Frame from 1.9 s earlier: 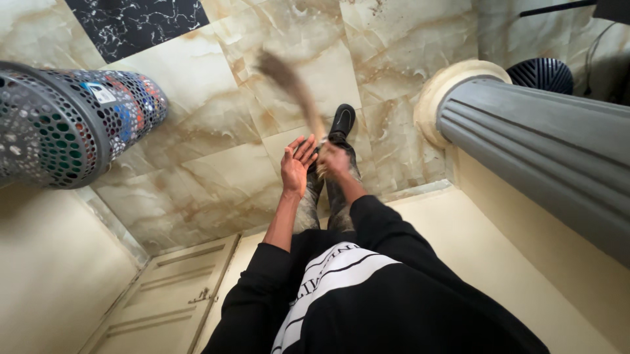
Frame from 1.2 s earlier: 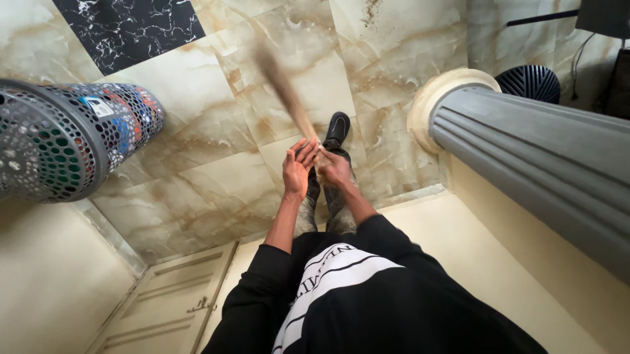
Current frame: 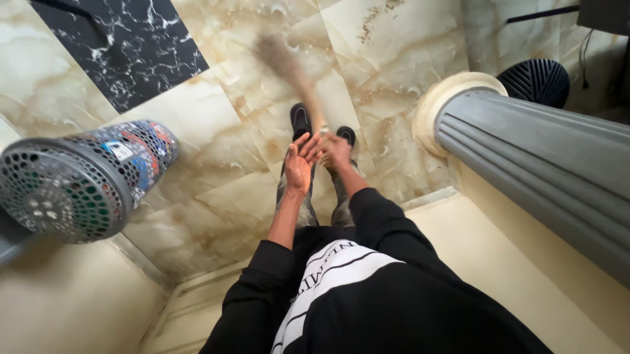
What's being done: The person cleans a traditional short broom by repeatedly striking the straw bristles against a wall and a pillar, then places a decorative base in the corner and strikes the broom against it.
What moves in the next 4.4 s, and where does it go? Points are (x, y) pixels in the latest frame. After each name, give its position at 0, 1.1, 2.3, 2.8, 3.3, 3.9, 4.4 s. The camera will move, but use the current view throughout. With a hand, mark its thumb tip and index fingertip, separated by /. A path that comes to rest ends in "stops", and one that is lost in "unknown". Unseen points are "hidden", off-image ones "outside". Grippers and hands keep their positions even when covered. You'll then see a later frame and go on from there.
short straw broom: (304, 93) (326, 34) (373, 20) (384, 40) (392, 58) (362, 136) (349, 200)
left hand: (290, 145)/(307, 134) (247, 113)/(268, 106) (276, 88)/(297, 83) (307, 72)/(327, 68) (344, 74)/(368, 85) (350, 111)/(366, 122) (368, 182)/(366, 190)
right hand: (323, 145)/(325, 130) (322, 82)/(331, 67) (364, 79)/(372, 68) (373, 89)/(383, 78) (397, 97)/(388, 91) (377, 148)/(365, 135) (363, 212)/(361, 196)

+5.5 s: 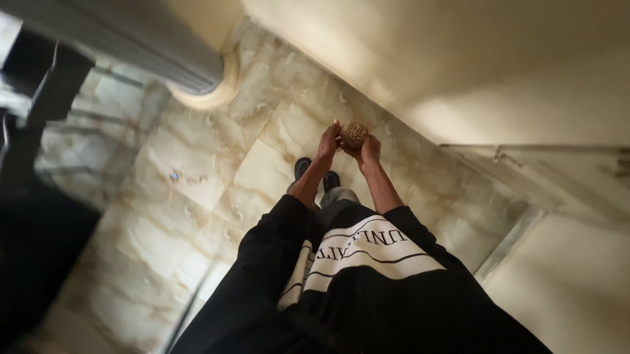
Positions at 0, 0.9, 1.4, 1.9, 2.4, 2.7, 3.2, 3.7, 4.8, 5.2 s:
short straw broom: (353, 136) (420, 81) (378, 90) stops
left hand: (335, 121)/(344, 127) (396, 65)/(407, 72) (403, 65)/(409, 72) (411, 91)/(431, 89) (398, 155)/(422, 162) (400, 206)/(421, 217) (448, 280)/(458, 297) outside outside outside
right hand: (366, 132)/(356, 132) (434, 78)/(423, 77) (443, 70)/(440, 67) (470, 107)/(456, 102) (457, 193)/(442, 178) (441, 253)/(430, 234) (458, 336)/(451, 314) outside outside outside

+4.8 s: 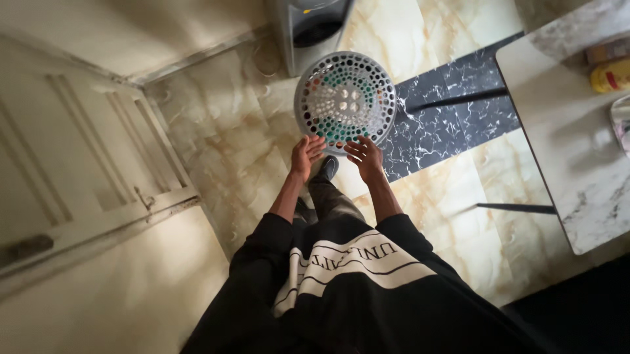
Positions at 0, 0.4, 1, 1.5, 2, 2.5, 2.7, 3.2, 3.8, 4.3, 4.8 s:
gray perforated laundry basket with lid: (345, 102) (346, 100) (345, 106) (344, 106) (345, 108) (358, 122) (363, 133) (381, 179) (392, 274) outside outside
left hand: (305, 136)/(317, 137) (319, 87)/(321, 92) (336, 75)/(318, 67) (329, 70)/(323, 67) (327, 69)/(320, 70) (338, 73)/(330, 69) (347, 82)/(339, 76) (388, 136)/(382, 128) (429, 266)/(424, 251) outside outside
right hand: (369, 138)/(357, 138) (394, 97)/(387, 98) (398, 87)/(405, 91) (395, 87)/(405, 92) (399, 88)/(407, 93) (418, 120)/(425, 126) (424, 145)/(430, 153) (427, 229)/(428, 238) outside outside outside

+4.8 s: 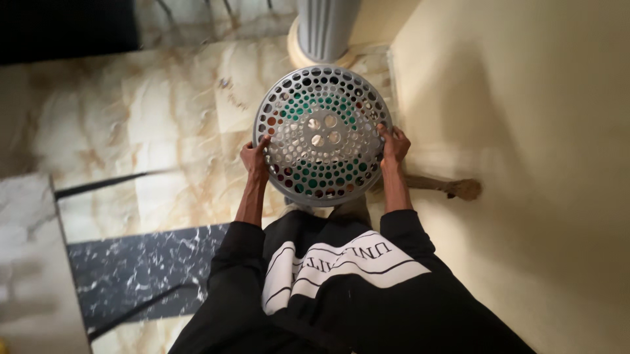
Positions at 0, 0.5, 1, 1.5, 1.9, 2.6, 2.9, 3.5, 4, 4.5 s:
gray perforated laundry basket with lid: (322, 136) (365, 92) (379, 66) (383, 58) (381, 65) (387, 59) (387, 55) (386, 65) stops
left hand: (267, 138)/(266, 141) (314, 90)/(309, 95) (335, 59)/(331, 62) (344, 44)/(339, 48) (345, 53)/(339, 57) (349, 57)/(342, 64) (350, 63)/(343, 67) (369, 78)/(376, 80) (403, 121)/(415, 125) (405, 158)/(409, 164)
right hand: (380, 127)/(390, 127) (419, 90)/(428, 95) (430, 69)/(437, 74) (426, 74)/(431, 80) (423, 81)/(428, 87) (415, 79)/(427, 82) (410, 91)/(420, 96) (431, 96)/(424, 96) (452, 147)/(442, 144) (446, 174)/(438, 166)

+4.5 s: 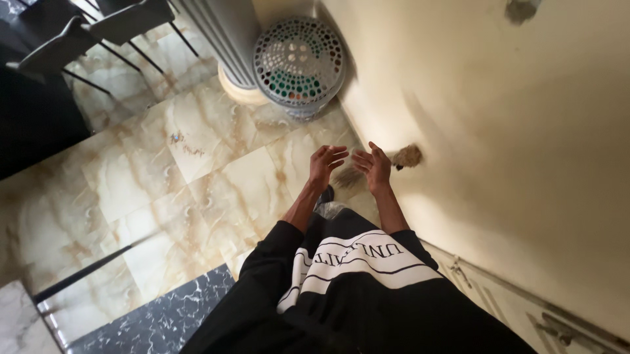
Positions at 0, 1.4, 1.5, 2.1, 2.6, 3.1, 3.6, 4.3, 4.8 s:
short straw broom: (392, 160) (393, 160) (394, 161) (366, 192) (292, 193) (231, 190) (221, 193) (210, 186) (205, 189)
left hand: (330, 147)/(336, 150) (390, 148)/(391, 148) (386, 148)/(392, 148) (355, 179)/(366, 178) (291, 182)/(300, 189) (249, 195)/(253, 190) (242, 198)/(247, 194) (229, 185)/(238, 178) (230, 188)/(236, 182)
right hand: (375, 147)/(370, 142) (413, 158)/(411, 156) (413, 159)/(411, 158) (375, 183)/(378, 181) (320, 196)/(313, 193) (254, 214)/(255, 208) (238, 225)/(239, 213) (236, 218)/(239, 201) (238, 220)/(232, 195)

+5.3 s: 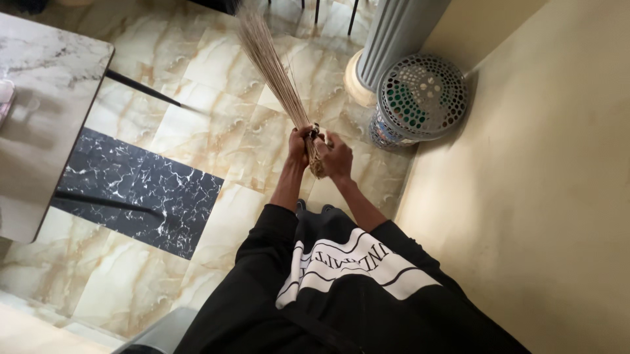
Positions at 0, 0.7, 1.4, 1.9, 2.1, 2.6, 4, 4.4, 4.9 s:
short straw broom: (290, 100) (296, 111) (339, 135) (335, 120) (333, 112) (333, 97) (328, 71) (337, 59) (338, 58)
left hand: (309, 124)/(314, 125) (314, 136)/(311, 137) (309, 151)/(317, 155) (303, 121)/(311, 130) (302, 111)/(311, 121) (301, 91)/(310, 98) (305, 75)/(313, 80) stops
right hand: (319, 139)/(329, 127) (312, 156)/(322, 139) (327, 171)/(330, 169) (325, 142)/(328, 142) (325, 134)/(327, 132) (329, 111)/(330, 113) (329, 86)/(329, 88) (331, 74)/(332, 77) (334, 76)/(335, 76)

